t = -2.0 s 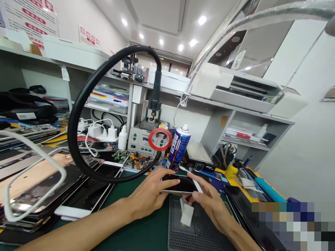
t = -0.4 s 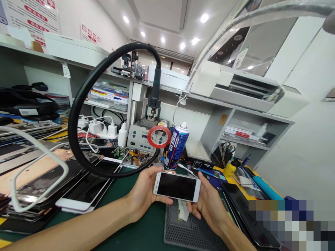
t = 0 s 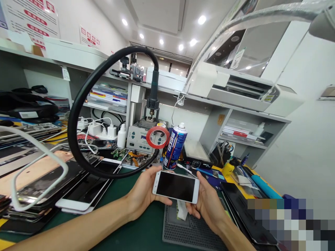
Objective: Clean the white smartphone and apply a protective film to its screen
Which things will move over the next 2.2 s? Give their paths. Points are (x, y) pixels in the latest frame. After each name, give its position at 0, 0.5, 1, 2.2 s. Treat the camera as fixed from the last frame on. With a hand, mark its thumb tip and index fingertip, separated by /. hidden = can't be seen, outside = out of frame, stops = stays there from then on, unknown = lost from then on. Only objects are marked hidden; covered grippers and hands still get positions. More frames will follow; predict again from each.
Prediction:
white smartphone: (176, 186) (175, 188) (172, 189) (171, 191)
right hand: (195, 172)/(177, 181) (191, 175)/(176, 185) (181, 201)/(177, 215) (177, 216)/(169, 220)

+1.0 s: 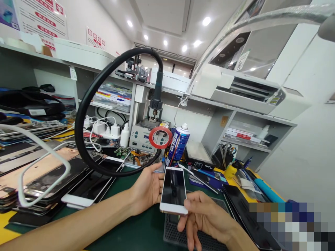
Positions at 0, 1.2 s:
right hand: (183, 201)/(178, 215) (179, 216)/(170, 220)

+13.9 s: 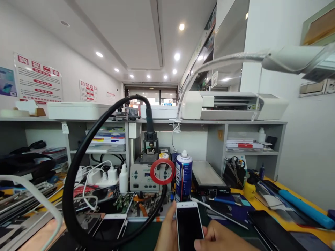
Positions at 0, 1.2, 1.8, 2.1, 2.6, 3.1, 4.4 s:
white smartphone: (189, 229) (202, 225) (193, 219) (194, 221) (193, 219) (199, 211) (197, 227)
left hand: (179, 198)/(203, 216) (195, 224)/(193, 221) (189, 209)/(186, 213) (191, 212)/(187, 217) (184, 205)/(183, 212) (203, 230)/(200, 230) (190, 214)/(185, 221)
right hand: (193, 243)/outside (200, 207)/(205, 222) (199, 212)/(202, 218) (203, 206)/(206, 218) (200, 227)/(202, 228) (197, 216)/(201, 250) (201, 205)/(205, 221)

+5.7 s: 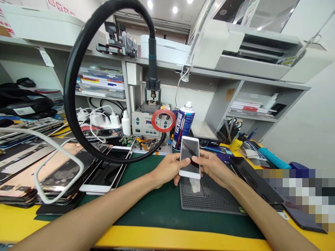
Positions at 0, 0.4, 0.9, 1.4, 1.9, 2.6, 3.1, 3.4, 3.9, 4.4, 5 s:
white smartphone: (190, 156) (188, 154) (191, 159) (192, 173) (192, 177) (191, 181) (192, 180) (191, 174) (191, 165) (188, 160) (189, 157)
left hand: (192, 158)/(189, 165) (196, 167)/(193, 160) (193, 161)/(190, 172) (186, 149)/(185, 167) (191, 156)/(186, 171) (196, 163)/(190, 174) (196, 167)/(192, 171) (197, 167)/(194, 165) (197, 165)/(191, 165) (193, 160)/(190, 161) (196, 169)/(193, 168)
right hand: (192, 156)/(189, 157) (189, 166)/(184, 162) (193, 154)/(192, 166) (192, 154)/(191, 171) (193, 151)/(193, 169) (192, 151)/(192, 171) (190, 155)/(194, 171) (193, 150)/(191, 164) (191, 157)/(187, 157) (190, 161)/(185, 164) (190, 167)/(185, 162)

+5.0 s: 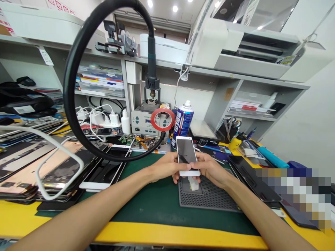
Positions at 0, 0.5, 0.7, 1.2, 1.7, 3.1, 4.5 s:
left hand: (194, 167)/(191, 167) (192, 169)/(191, 166) (193, 174)/(192, 168) (191, 173)/(193, 168) (192, 175)/(192, 168) (193, 172)/(193, 165) (193, 172)/(193, 168)
right hand: (189, 165)/(184, 161) (189, 168)/(183, 159) (189, 170)/(183, 160) (189, 173)/(183, 160) (189, 172)/(184, 161) (188, 168)/(186, 163) (187, 168)/(186, 165)

